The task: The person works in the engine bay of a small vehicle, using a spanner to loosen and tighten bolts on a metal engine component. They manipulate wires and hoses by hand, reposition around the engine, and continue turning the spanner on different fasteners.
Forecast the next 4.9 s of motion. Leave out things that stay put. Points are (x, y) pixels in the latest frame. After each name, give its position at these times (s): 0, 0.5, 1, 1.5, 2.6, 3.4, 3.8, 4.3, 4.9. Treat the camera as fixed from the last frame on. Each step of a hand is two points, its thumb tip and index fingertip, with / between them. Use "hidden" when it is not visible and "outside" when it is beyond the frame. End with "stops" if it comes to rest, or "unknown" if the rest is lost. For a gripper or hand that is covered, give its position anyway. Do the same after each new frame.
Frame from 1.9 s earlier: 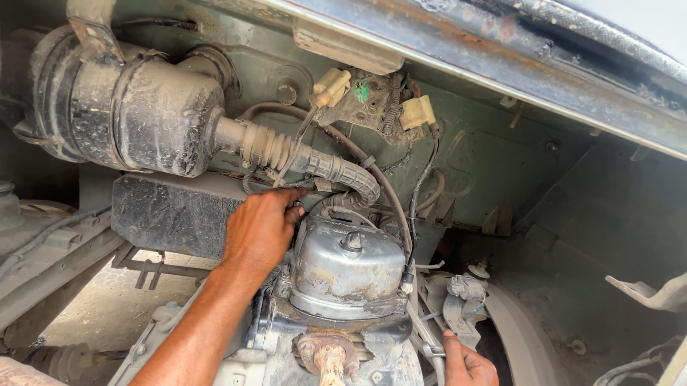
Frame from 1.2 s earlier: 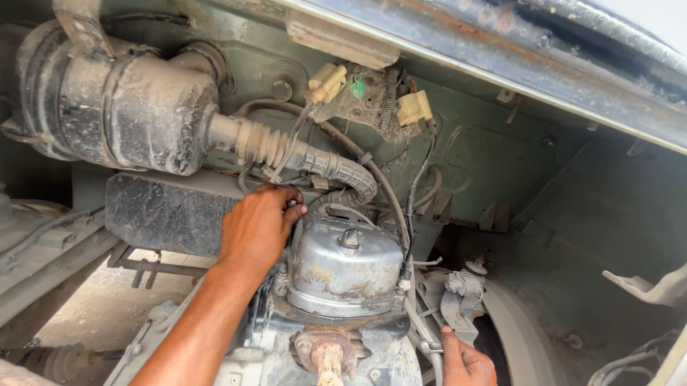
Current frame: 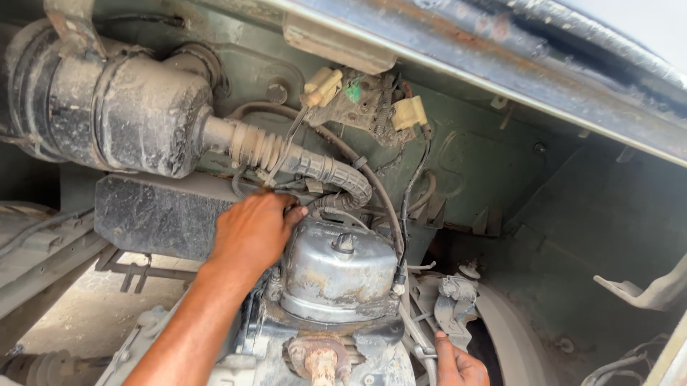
silver offset ring spanner: (428, 355) (430, 355) (431, 356) (409, 219) (348, 208) (353, 212) (282, 203) (285, 200) (305, 195)
left hand: (300, 211)/(290, 204) (295, 213)/(287, 205) (296, 213)/(290, 208) (286, 210)/(283, 194) (271, 223)/(272, 207) (270, 227)/(270, 199) (275, 225)/(263, 183) (277, 220)/(268, 196) (284, 213)/(277, 204)
right hand: (439, 337)/(437, 345) (441, 337)/(439, 343) (444, 337)/(441, 344) (389, 223)/(395, 194) (283, 205)/(299, 188) (283, 210)/(298, 198) (279, 213)/(279, 202) (284, 215)/(283, 201) (288, 203)/(293, 199)

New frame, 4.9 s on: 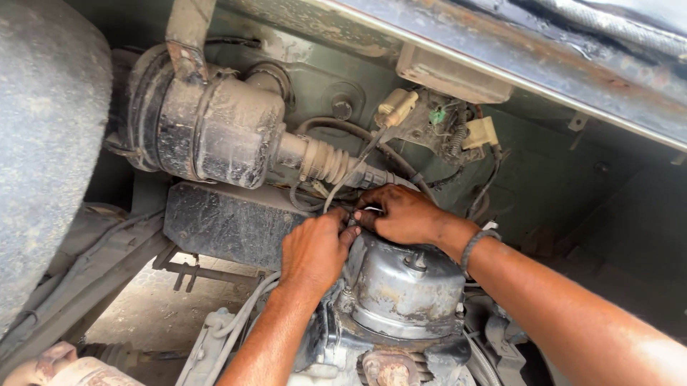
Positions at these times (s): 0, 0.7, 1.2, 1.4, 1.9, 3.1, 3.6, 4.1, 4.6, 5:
silver offset ring spanner: (376, 210) (419, 227) (395, 212) (390, 215) (413, 216) (397, 210) (393, 220) (419, 222) (399, 214) (413, 225)
left hand: (357, 228)/(347, 218) (349, 228)/(349, 215) (351, 228)/(350, 212) (350, 227)/(348, 213) (350, 230)/(348, 203) (352, 227)/(351, 206) (353, 229)/(349, 220) (351, 230)/(351, 213) (352, 231)/(349, 209) (351, 227)/(346, 216)
right hand: (359, 217)/(360, 213) (374, 242)/(377, 232) (391, 220)/(377, 210) (388, 220)/(382, 211) (377, 224)/(381, 213) (393, 219)/(387, 205) (387, 225)/(383, 216) (380, 230)/(389, 223) (389, 218)/(380, 210) (428, 225)/(427, 224)

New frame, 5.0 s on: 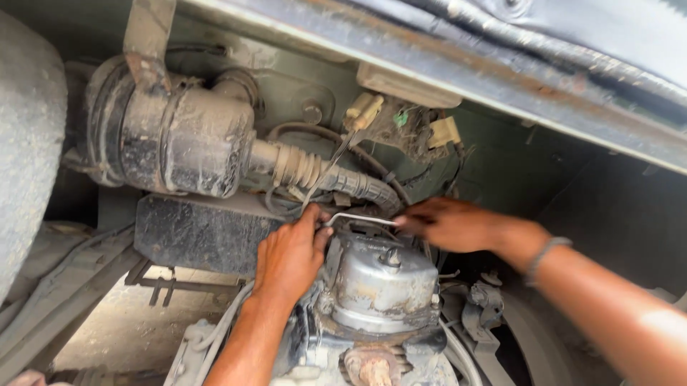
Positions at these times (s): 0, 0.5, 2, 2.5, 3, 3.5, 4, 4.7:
left hand: (327, 228)/(321, 218) (335, 235)/(330, 224) (334, 231)/(325, 221) (332, 227)/(327, 216) (334, 229)/(328, 216) (333, 234)/(328, 214) (330, 234)/(324, 223) (325, 242)/(329, 216)
right hand: (400, 222)/(400, 220) (399, 236)/(405, 239) (404, 235)/(394, 224) (417, 243)/(399, 222) (382, 236)/(375, 216) (393, 229)/(370, 213) (408, 237)/(401, 222) (433, 245)/(401, 220)

